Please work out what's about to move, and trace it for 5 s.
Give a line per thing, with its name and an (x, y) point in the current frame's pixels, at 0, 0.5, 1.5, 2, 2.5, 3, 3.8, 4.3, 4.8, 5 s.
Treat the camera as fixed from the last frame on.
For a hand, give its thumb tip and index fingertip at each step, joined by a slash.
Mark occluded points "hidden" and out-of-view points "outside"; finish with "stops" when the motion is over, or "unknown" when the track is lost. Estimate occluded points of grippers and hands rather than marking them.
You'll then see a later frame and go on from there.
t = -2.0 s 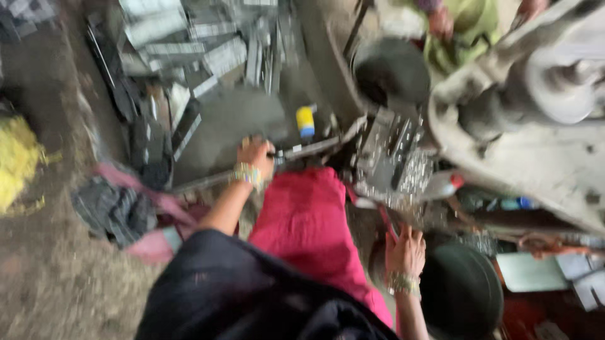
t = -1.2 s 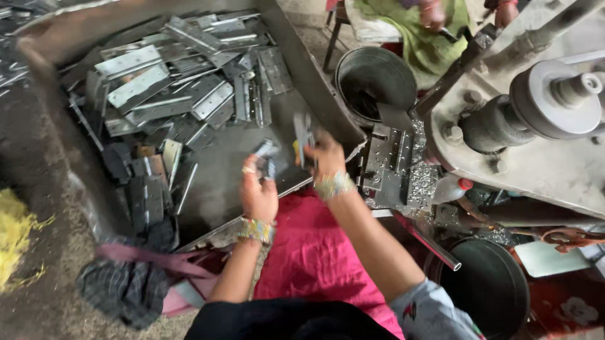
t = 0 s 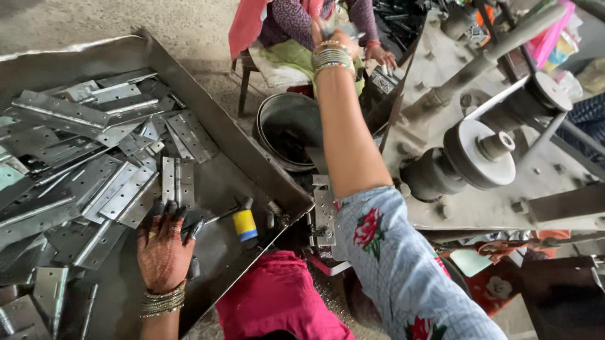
red metal press lever: (387, 260) (387, 260) (387, 260) (387, 260) (388, 264) (389, 267) (371, 261) (358, 261) (359, 249) (355, 249)
silver steel hinge: (342, 28) (337, 22) (326, 10) hidden hidden hidden hidden hidden hidden hidden
narrow gray steel hinge: (177, 182) (177, 182) (177, 182) (177, 182) (177, 182) (180, 157) (216, 221) stops
dark steel hinge: hidden hidden hidden hidden hidden hidden hidden (143, 262) (153, 271) (151, 268)
left hand: (193, 238)/(181, 216) (199, 225)/(188, 209) (208, 224)/(196, 205) (202, 222)/(193, 208) (199, 200)/(189, 186) (202, 162)/(189, 159) (125, 288)/(117, 281) (151, 270)/(150, 277) (163, 294)/(162, 275) (162, 292)/(161, 277)
right hand: (348, 23)/(336, 12) outside (340, 0)/(328, 2) outside (273, 203)/(269, 184) (420, 301)/(427, 285) (414, 302)/(420, 292) (387, 300)/(398, 289) (386, 286)/(399, 283) (385, 284)/(397, 281)

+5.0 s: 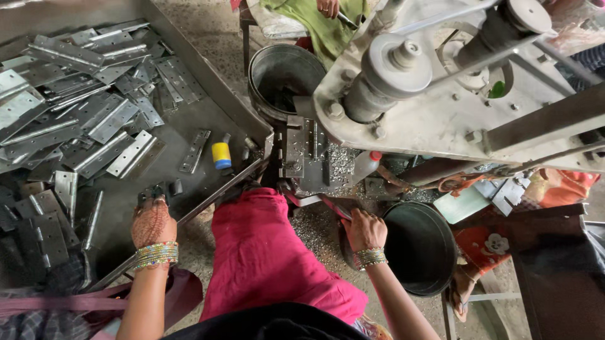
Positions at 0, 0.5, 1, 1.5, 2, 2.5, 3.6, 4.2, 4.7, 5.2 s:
red metal press lever: (335, 208) (339, 210) (335, 211) (331, 214) (326, 221) (321, 227) (331, 206) (331, 210) (325, 228) (321, 226)
dark steel hinge: (154, 193) (177, 181) (315, 172) (311, 163) (305, 152) (307, 148) (306, 168) (310, 175) (311, 156) (306, 145)
left hand: (162, 211)/(162, 202) (177, 189)/(178, 186) (319, 201)/(320, 187) (314, 185)/(308, 175) (308, 178)/(301, 171) (311, 168)/(305, 160) (308, 188)/(313, 177) (311, 190)/(307, 187) (311, 173)/(309, 156) (311, 171)/(307, 160)
right hand: (343, 221)/(355, 218) (345, 223)/(356, 221) (343, 226)/(354, 225) (338, 228)/(348, 227) (335, 246)/(341, 240) (334, 245)/(338, 239) (341, 212)/(345, 213) (344, 218)/(348, 218) (333, 240)/(336, 235) (335, 242)/(337, 235)

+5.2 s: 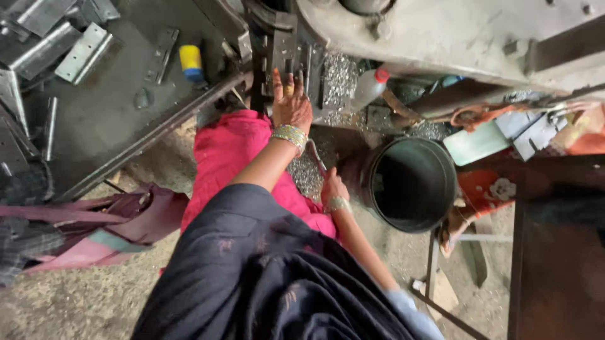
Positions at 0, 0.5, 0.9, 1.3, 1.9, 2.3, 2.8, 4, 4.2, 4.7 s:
red metal press lever: (320, 163) (323, 161) (324, 165) (325, 157) (324, 151) (321, 147) (335, 145) (323, 173) stops
narrow gray steel hinge: (163, 55) (163, 55) (163, 55) (163, 55) (161, 69) (157, 63) (204, 134) (299, 100) (303, 95) (304, 78)
dark steel hinge: (303, 66) (306, 60) (290, 42) hidden hidden hidden hidden hidden hidden hidden
left hand: (308, 99)/(304, 86) (307, 81)/(304, 72) (305, 74)/(302, 63) (162, 70)/(157, 61) (153, 75)/(147, 64) (158, 79)/(150, 65) (229, 146)/(228, 129) (308, 120)/(305, 109) (306, 119)/(303, 108) (311, 103)/(303, 92)
right hand: (333, 181)/(337, 175) (335, 185)/(341, 175) (333, 186)/(339, 176) (340, 173)/(345, 171) (337, 166)/(344, 163) (322, 164)/(334, 151) (229, 161)/(239, 124) (333, 189)/(339, 183) (332, 190)/(340, 181) (332, 186)/(338, 178)

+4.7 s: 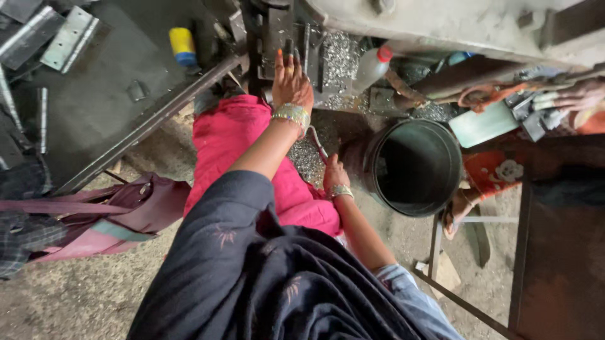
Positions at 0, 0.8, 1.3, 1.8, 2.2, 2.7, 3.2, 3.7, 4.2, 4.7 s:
red metal press lever: (320, 150) (323, 147) (322, 154) (322, 131) (325, 137) (322, 146) (322, 150) (323, 148) (322, 147) (327, 155)
narrow gray steel hinge: (300, 49) (301, 28) (304, 28) (312, 81) (308, 76) (303, 55) (302, 48) (307, 31) (302, 24) hidden
left hand: (307, 78)/(299, 67) (302, 41)/(300, 19) (303, 54)/(301, 44) (312, 97)/(311, 89) (311, 97)/(306, 89) (305, 78)/(300, 69) (309, 78)/(299, 70) (304, 66)/(299, 63) (305, 44)/(300, 27) (275, 69)/(272, 55)
right hand: (331, 165)/(337, 156) (332, 162)/(337, 153) (331, 165)/(336, 159) (337, 149)/(340, 145) (337, 153)/(339, 147) (333, 159)/(337, 153) (333, 161)/(337, 156) (332, 163)/(336, 157) (333, 164)/(338, 157) (336, 171)/(336, 159)

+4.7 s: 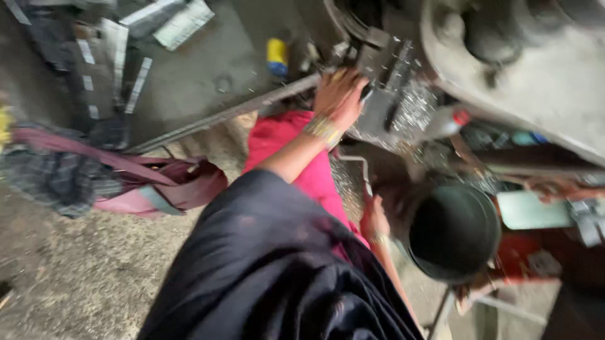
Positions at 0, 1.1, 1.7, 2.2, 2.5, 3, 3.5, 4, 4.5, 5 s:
red metal press lever: (367, 185) (373, 177) (383, 194) (372, 180) (366, 173) (370, 160) (354, 182) (354, 186) (357, 174) (362, 168)
dark steel hinge: hidden hidden (315, 142) (355, 163) (359, 114) (362, 104) (363, 96) (367, 99) (371, 78) (380, 62)
left hand: (351, 93)/(353, 80) (121, 45)/(107, 33) (318, 139)/(313, 122) (339, 141)/(339, 136) (345, 104)/(346, 86) (358, 131)/(356, 118) (362, 116)/(358, 107) (360, 124)/(357, 113) (367, 113)/(362, 103) (372, 95)/(366, 87)
right hand: (370, 202)/(373, 191) (375, 198)/(390, 190) (323, 165)/(324, 148) (366, 170)/(358, 154) (371, 158)/(380, 145) (379, 177)/(383, 176) (362, 187)/(373, 182) (358, 193)/(364, 191) (362, 188)/(368, 186) (364, 191)/(369, 188)

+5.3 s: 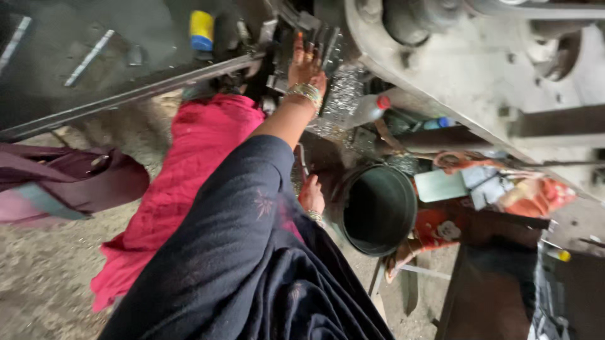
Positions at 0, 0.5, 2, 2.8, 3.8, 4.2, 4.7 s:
red metal press lever: (304, 168) (298, 182) (308, 162) (294, 178) (304, 176) (318, 158) (316, 152)
dark steel hinge: (323, 51) (316, 57) (303, 92) (302, 80) hidden hidden hidden
gray steel hinge: hidden hidden hidden hidden hidden outside (86, 62)
left hand: (319, 81)/(316, 69) (311, 80)/(310, 69) (302, 112)/(301, 102) (302, 108)/(299, 96) (251, 86)/(255, 72) outside (73, 68)/(74, 58)
right hand: (306, 187)/(311, 182) (297, 202)/(305, 189) (316, 181)/(320, 180) (296, 191)/(300, 189) (308, 191)/(320, 186) (327, 174)/(339, 169) (324, 170)/(336, 167)

